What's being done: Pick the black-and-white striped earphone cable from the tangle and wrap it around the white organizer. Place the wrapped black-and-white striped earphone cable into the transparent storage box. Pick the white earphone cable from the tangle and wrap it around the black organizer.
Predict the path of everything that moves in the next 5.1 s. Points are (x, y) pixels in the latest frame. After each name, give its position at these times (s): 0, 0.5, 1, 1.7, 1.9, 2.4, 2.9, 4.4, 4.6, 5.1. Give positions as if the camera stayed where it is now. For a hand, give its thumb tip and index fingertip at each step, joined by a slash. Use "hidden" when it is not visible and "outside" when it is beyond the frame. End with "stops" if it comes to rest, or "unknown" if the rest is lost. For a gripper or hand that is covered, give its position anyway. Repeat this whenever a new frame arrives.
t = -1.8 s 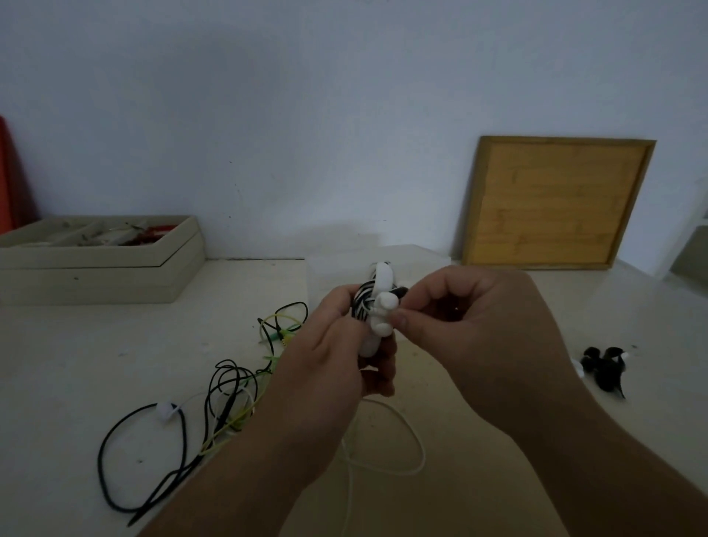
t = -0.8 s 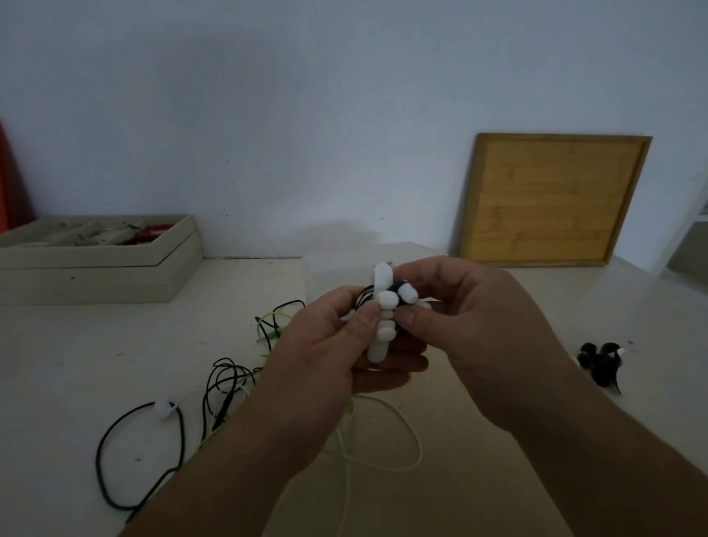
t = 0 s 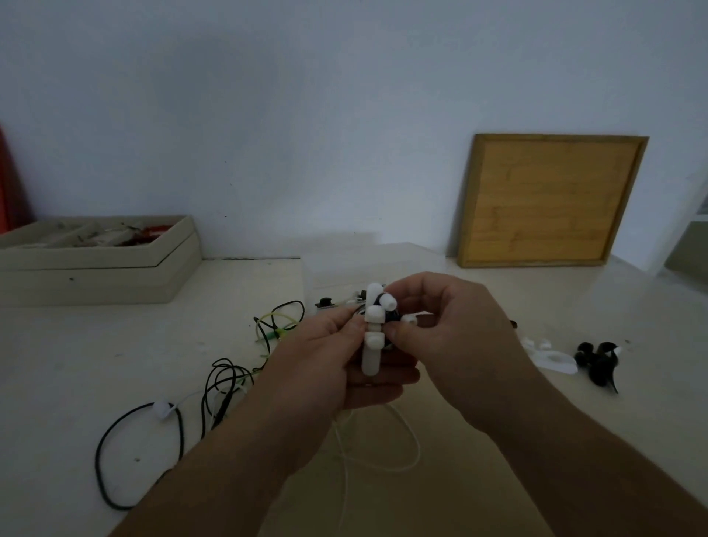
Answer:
white organizer wrapped with striped earphones: (377, 324) (390, 351) (405, 285) (409, 303) (405, 301) (394, 294) stops
white earphone cable: (363, 445) (363, 445) (363, 445) (363, 445) (363, 445) (363, 445) (338, 446) (297, 401) (309, 373) (410, 288)
tangle of green and black earphones: (232, 380) (232, 380) (232, 380) (232, 380) (232, 380) (232, 380) (292, 399) (259, 396) (225, 372) (267, 370)
left hand: (367, 309)/(401, 318) (407, 335)/(413, 355) (407, 266)/(398, 291) (400, 291)/(388, 288) (389, 294)/(379, 288) (344, 291)/(365, 284) (331, 428)/(355, 400) (297, 313)/(317, 320) (308, 369)/(317, 343) (291, 388)/(289, 327)
right hand: (383, 323)/(378, 299) (436, 313)/(415, 286) (453, 309)/(434, 229) (442, 317)/(431, 246) (435, 316)/(424, 248) (428, 304)/(426, 285) (351, 501)/(366, 457) (346, 366)/(322, 329) (325, 367)/(312, 351) (460, 270)/(469, 276)

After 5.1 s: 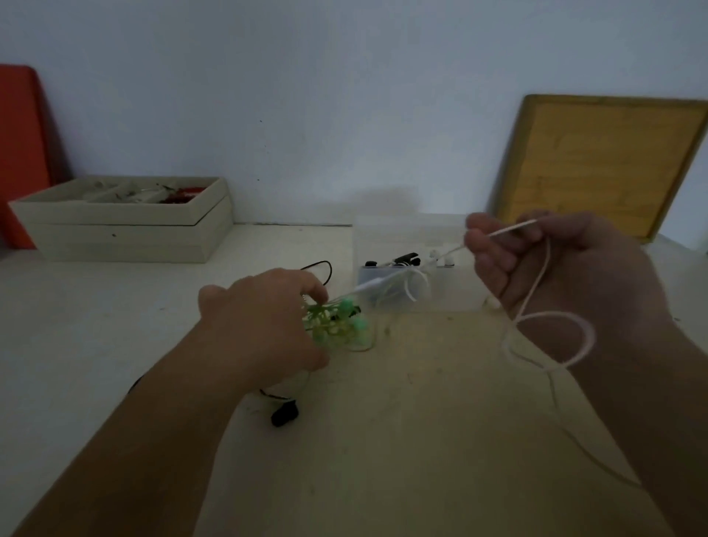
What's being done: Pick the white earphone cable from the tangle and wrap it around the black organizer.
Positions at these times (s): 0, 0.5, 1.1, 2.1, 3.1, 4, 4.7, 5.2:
white earphone cable: (470, 246) (476, 293) (448, 299) (397, 313) (413, 291) (443, 276) (455, 344) (405, 338)
tangle of green and black earphones: (321, 323) (335, 338) (340, 376) (330, 367) (335, 371) (295, 367) (316, 372) (317, 373)
left hand: (336, 346)/(333, 287) (351, 341)/(365, 261) (396, 313)/(390, 315) (374, 280)/(362, 287) (337, 225)/(352, 282) (430, 316)/(411, 324) (337, 261)/(337, 311) (335, 299)/(343, 321)
right hand: (526, 229)/(536, 234) (502, 244)/(489, 241) (489, 257)/(479, 270) (410, 333)/(408, 341) (451, 278)/(428, 291) (522, 215)/(545, 242) (501, 347)/(502, 349) (400, 343)/(393, 326)

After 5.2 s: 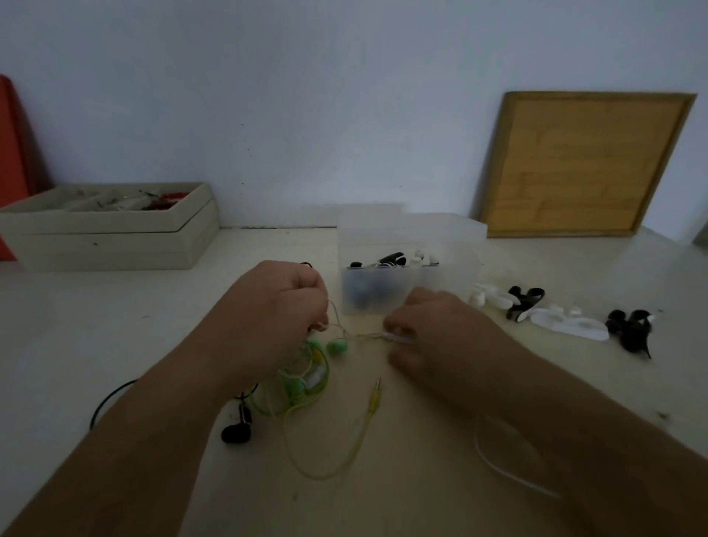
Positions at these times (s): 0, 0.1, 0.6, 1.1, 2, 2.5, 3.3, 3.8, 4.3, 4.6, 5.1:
white earphone cable: (393, 338) (389, 335) (406, 275) (463, 244) (424, 310) (433, 264) (443, 243) (527, 233) (475, 315) (506, 309) (503, 346)
tangle of green and black earphones: (299, 376) (301, 377) (299, 386) (299, 383) (251, 361) (301, 381) (236, 345) stops
left hand: (316, 302)/(324, 323) (330, 315)/(338, 318) (365, 278)/(371, 303) (355, 342)/(343, 333) (424, 315)/(408, 293) (357, 276)/(383, 281) (372, 246)/(387, 253) (328, 287)/(330, 310) (338, 236)/(353, 280) (441, 354)/(422, 375) (415, 318)/(365, 366)
right hand: (385, 344)/(377, 327) (389, 330)/(389, 329) (412, 265)/(403, 275) (521, 177)/(537, 231) (435, 241)/(431, 289) (449, 236)/(415, 263) (457, 215)/(455, 273) (618, 180)/(634, 209) (482, 295)/(504, 329) (551, 209)/(555, 237) (538, 277)/(540, 284)

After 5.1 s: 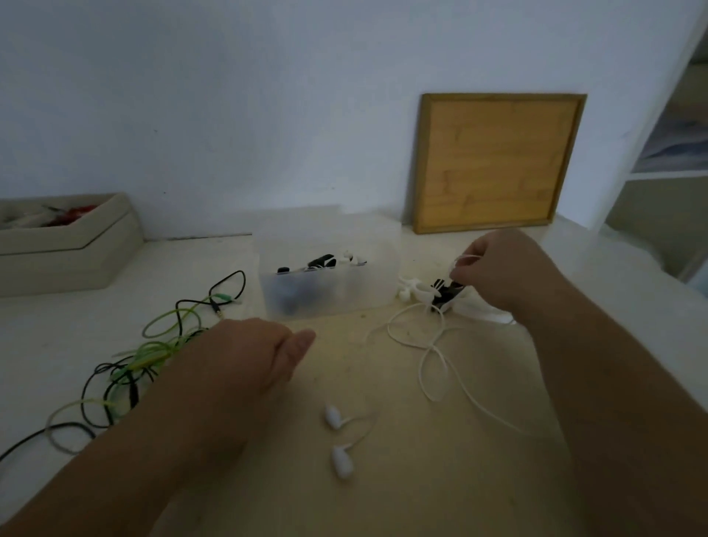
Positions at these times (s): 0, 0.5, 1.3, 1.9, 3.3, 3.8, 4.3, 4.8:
white earphone cable: (429, 338) (422, 333) (326, 291) (325, 277) (426, 270) (396, 340) (360, 331) (320, 288)
black cable organizer: (446, 293) (439, 304) (305, 283) (274, 281) (294, 355) (294, 342) (290, 322) (299, 318)
left hand: (315, 321)/(281, 373) (290, 309)/(278, 344) (261, 261)/(280, 250) (254, 270)/(269, 243) (302, 349)/(338, 306) (286, 341)/(324, 293) (289, 327)/(305, 263) (300, 327)/(321, 309)
right hand: (455, 269)/(459, 275) (435, 282)/(453, 299) (306, 314)/(281, 282) (308, 292)/(303, 303) (550, 172)/(531, 190) (461, 216)/(469, 196) (304, 285)/(316, 318) (322, 264)/(315, 299)

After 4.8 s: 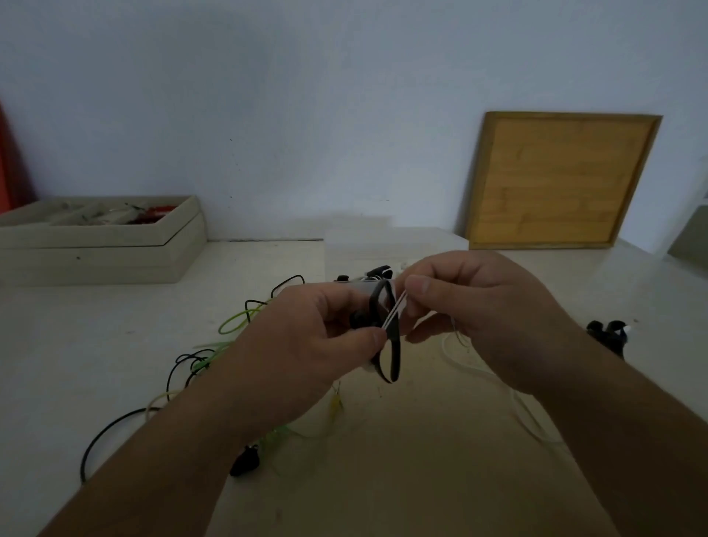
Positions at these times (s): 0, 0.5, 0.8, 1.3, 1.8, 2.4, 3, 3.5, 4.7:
white earphone cable: (404, 301) (410, 305) (412, 306) (385, 307) (363, 322) (423, 320) (405, 319) (374, 314) (365, 298)
black cable organizer: (383, 329) (395, 345) (402, 349) (385, 310) (342, 297) (410, 356) (398, 319) (359, 311) (351, 284)
left hand: (381, 337)/(406, 322) (393, 347)/(407, 342) (394, 352)/(412, 339) (374, 320)/(382, 293) (342, 297)/(343, 279) (406, 363)/(417, 329) (396, 328)/(396, 299) (360, 317)/(365, 293) (347, 289)/(346, 272)
right hand: (405, 278)/(400, 311) (411, 261)/(419, 298) (413, 265)/(404, 295) (389, 301)/(397, 339) (373, 335)/(377, 372) (429, 253)/(420, 280) (389, 310)/(389, 326) (393, 308)/(387, 339) (379, 330)/(378, 370)

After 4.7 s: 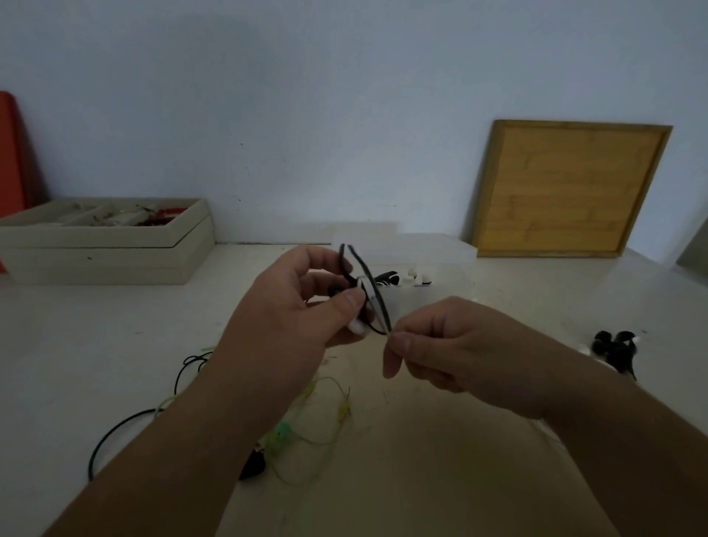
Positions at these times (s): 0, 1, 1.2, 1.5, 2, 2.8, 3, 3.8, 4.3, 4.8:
white earphone cable: (374, 304) (410, 341) (413, 348) (421, 349) (368, 302) (399, 332) (408, 339) (426, 355) (430, 360) (412, 317)
black cable organizer: (360, 290) (399, 353) (402, 357) (412, 353) (360, 293) (388, 331) (394, 345) (413, 366) (421, 361) (400, 313)
left hand: (355, 295)/(355, 278) (404, 357)/(411, 330) (408, 361)/(412, 334) (413, 359)/(414, 330) (353, 297)/(353, 283) (394, 340)/(399, 314) (402, 351)/(409, 326) (420, 372)/(420, 342) (418, 370)/(420, 339) (411, 331)/(402, 298)
right hand: (387, 336)/(386, 377) (410, 285)/(417, 306) (413, 283)/(418, 299) (407, 283)/(414, 303) (385, 347)/(384, 386) (409, 330)/(415, 352) (412, 327)/(404, 342) (432, 298)/(427, 300) (435, 288)/(431, 300) (405, 285)/(405, 343)

